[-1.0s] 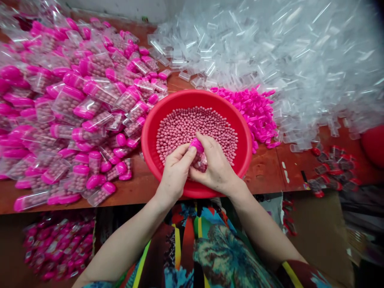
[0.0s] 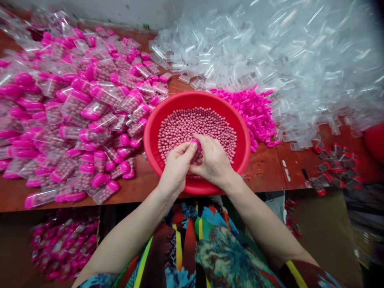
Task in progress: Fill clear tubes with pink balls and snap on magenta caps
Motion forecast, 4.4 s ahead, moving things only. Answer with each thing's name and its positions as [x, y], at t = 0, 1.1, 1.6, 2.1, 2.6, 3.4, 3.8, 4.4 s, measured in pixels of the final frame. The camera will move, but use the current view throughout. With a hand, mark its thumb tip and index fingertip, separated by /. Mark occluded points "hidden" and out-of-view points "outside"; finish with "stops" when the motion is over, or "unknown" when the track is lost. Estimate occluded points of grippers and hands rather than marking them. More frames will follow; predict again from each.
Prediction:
clear tube of pink balls: hidden [192, 158] [198, 147] [219, 150] [227, 148] [197, 150] [206, 156] [207, 154]
magenta cap: hidden hidden hidden hidden [272, 140] [211, 151] [214, 142] [213, 139]
left hand: [201, 144]/[204, 146] [122, 81]/[115, 61] [197, 152]/[200, 151] [211, 156]/[213, 156] [231, 152]/[233, 147] [209, 152]/[201, 149] [203, 160]/[204, 152] [207, 152]/[207, 148]
right hand: [188, 158]/[192, 135] [198, 152]/[191, 150] [201, 150]/[195, 141] [267, 142]/[262, 139] [264, 137]/[262, 134] [208, 155]/[207, 148] [220, 145]/[212, 137] [217, 142]/[211, 136]

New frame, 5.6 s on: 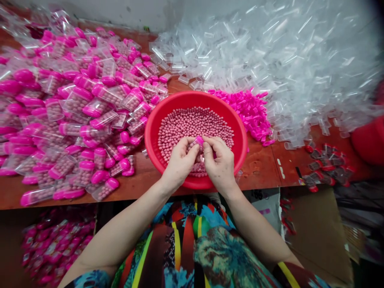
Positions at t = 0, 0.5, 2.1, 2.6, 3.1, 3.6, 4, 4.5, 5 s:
magenta cap: [199, 141] [209, 148] hidden hidden hidden hidden hidden hidden hidden
clear tube of pink balls: hidden hidden [209, 142] [207, 140] [211, 133] [222, 142] [221, 138] [206, 153] [202, 150]
magenta cap: hidden hidden hidden hidden hidden hidden [261, 138] [214, 139] [217, 134]
left hand: [204, 144]/[200, 143] [212, 149]/[209, 149] [149, 93]/[137, 82] [210, 141]/[207, 134] [209, 138]/[206, 136] [226, 147]/[225, 146] [224, 138]/[226, 134] [206, 148]/[209, 143] [199, 146]/[206, 142]
right hand: [206, 144]/[197, 141] [230, 119]/[209, 114] [204, 134]/[204, 124] [211, 139]/[207, 136] [230, 140]/[224, 133] [240, 139]/[240, 138] [257, 138]/[259, 137] [219, 141]/[214, 134] [219, 138]/[214, 133]

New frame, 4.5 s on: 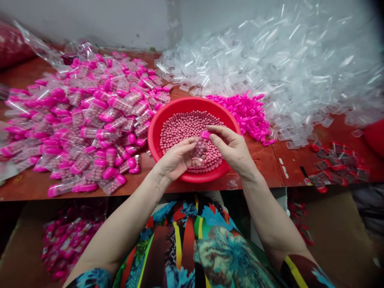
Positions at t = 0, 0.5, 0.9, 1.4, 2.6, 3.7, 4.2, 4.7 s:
clear tube of pink balls: [199, 148] [196, 147] [196, 144] [192, 145] [193, 148] [192, 145] [187, 123] hidden
magenta cap: [205, 135] [210, 132] [198, 133] [194, 136] [194, 140] [195, 135] [185, 112] hidden
left hand: [198, 144]/[202, 139] [194, 143]/[200, 139] [196, 142]/[199, 138] [196, 139]/[196, 138] [196, 139]/[195, 138] [192, 137]/[195, 134] [194, 114]/[193, 120] [152, 97]/[148, 88]
right hand: [209, 137]/[205, 131] [212, 136]/[207, 131] [201, 136]/[198, 132] [200, 139]/[192, 135] [199, 145]/[191, 142] [184, 150]/[192, 127] [178, 126]/[180, 109] [179, 152]/[179, 144]

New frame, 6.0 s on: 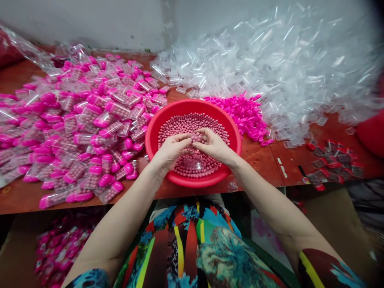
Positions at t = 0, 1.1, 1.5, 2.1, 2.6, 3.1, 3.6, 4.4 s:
clear tube of pink balls: [196, 138] [209, 151] [207, 149] [208, 148] [208, 147] [206, 148] [214, 154] [202, 147]
magenta cap: hidden hidden hidden [250, 149] [214, 137] [209, 139] [222, 149] [207, 138]
left hand: [195, 140]/[195, 138] [211, 144]/[213, 144] [208, 143]/[212, 143] [210, 145]/[213, 142] [214, 143]/[213, 139] [213, 141]/[211, 139] [222, 149]/[220, 150] [210, 140]/[207, 139]
right hand: [192, 144]/[194, 134] [259, 132]/[255, 128] [242, 137]/[240, 134] [251, 149]/[251, 147] [216, 138]/[215, 137] [213, 142]/[208, 143] [236, 114]/[209, 123] [217, 126]/[209, 121]

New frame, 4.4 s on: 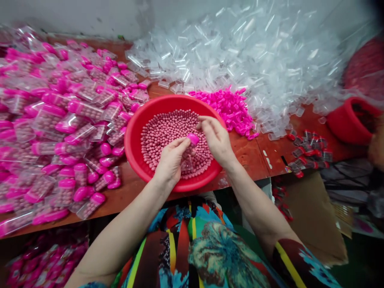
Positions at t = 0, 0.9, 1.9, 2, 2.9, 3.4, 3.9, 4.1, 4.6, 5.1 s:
clear tube of pink balls: hidden [180, 165] [193, 143] [192, 143] [200, 139] [204, 137] [187, 153] [181, 156] stops
magenta cap: hidden hidden hidden hidden hidden [239, 135] [194, 140] [190, 145] [190, 149] [186, 143]
right hand: [203, 126]/[195, 120] [185, 169]/[177, 162] [194, 148]/[194, 141] [198, 147]/[193, 144] [235, 135]/[232, 133] [236, 134]/[235, 131] [198, 144]/[191, 136] [195, 148]/[186, 143] [194, 151]/[184, 147] [193, 147]/[183, 141]

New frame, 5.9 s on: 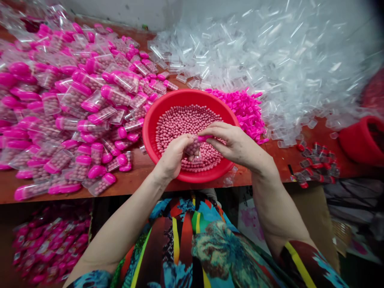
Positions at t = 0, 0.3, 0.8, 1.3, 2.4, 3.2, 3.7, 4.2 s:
clear tube of pink balls: [192, 147] [194, 143] [194, 141] [195, 144] [203, 152] [195, 143] hidden hidden
magenta cap: [202, 138] [207, 126] [197, 130] [195, 134] [209, 147] [195, 133] hidden hidden
clear tube of pink balls: [195, 158] [195, 158] [195, 158] [195, 158] hidden hidden [196, 156] [199, 137]
left hand: [196, 140]/[199, 146] [195, 137]/[201, 140] [201, 138]/[202, 141] [202, 138]/[200, 143] [212, 146]/[208, 155] [201, 135]/[203, 137] [173, 108]/[173, 104] [201, 146]/[201, 132]
right hand: [207, 140]/[196, 139] [210, 130]/[202, 124] [203, 133]/[196, 129] [202, 141]/[192, 133] [210, 112]/[191, 120] [188, 144]/[191, 132] [198, 158]/[192, 151] [203, 134]/[199, 136]

